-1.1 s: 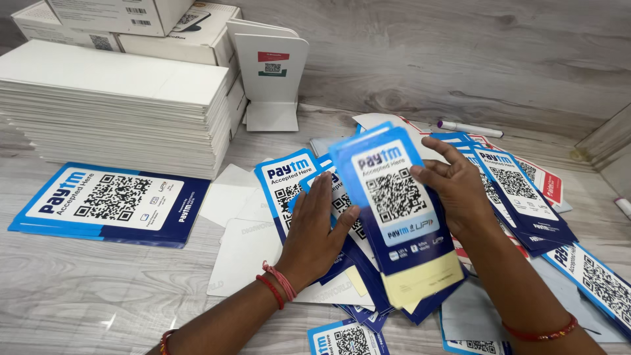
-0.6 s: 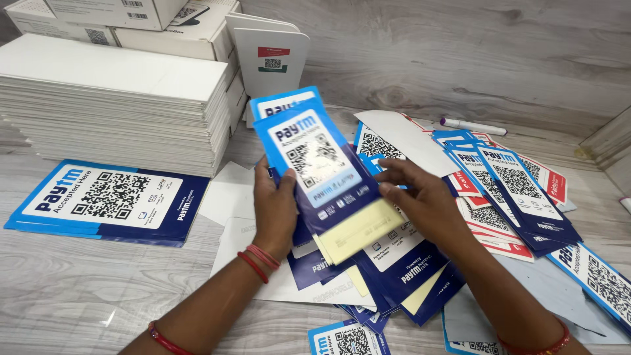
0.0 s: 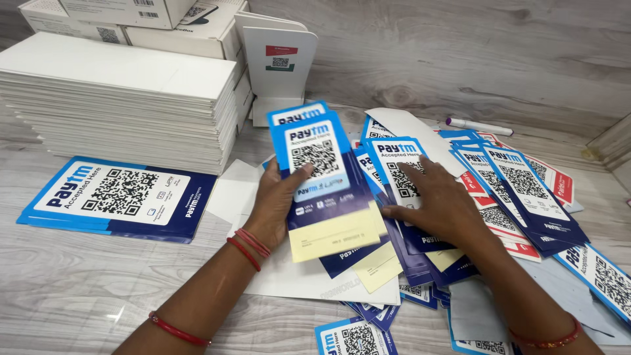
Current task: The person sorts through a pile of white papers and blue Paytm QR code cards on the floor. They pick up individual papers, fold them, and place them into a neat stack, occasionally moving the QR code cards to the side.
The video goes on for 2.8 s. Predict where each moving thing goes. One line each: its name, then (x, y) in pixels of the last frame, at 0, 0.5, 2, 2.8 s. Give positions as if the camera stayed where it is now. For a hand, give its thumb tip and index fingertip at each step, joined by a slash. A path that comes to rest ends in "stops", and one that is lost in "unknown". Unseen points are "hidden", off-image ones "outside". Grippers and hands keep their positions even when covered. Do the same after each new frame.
bunch of blue Paytm QR cards with yellow strip on the front card: (323, 185) (343, 205) (333, 196) (367, 198)
bunch of blue Paytm QR cards with navy bottom: (412, 197) (420, 189) (464, 108) (384, 156)
left hand: (312, 166)/(305, 156) (332, 188)/(328, 171) (306, 175)/(304, 162) (356, 184)/(353, 158)
right hand: (382, 215)/(400, 165) (442, 171)/(469, 122) (506, 125)/(521, 102) (403, 176)/(394, 168)

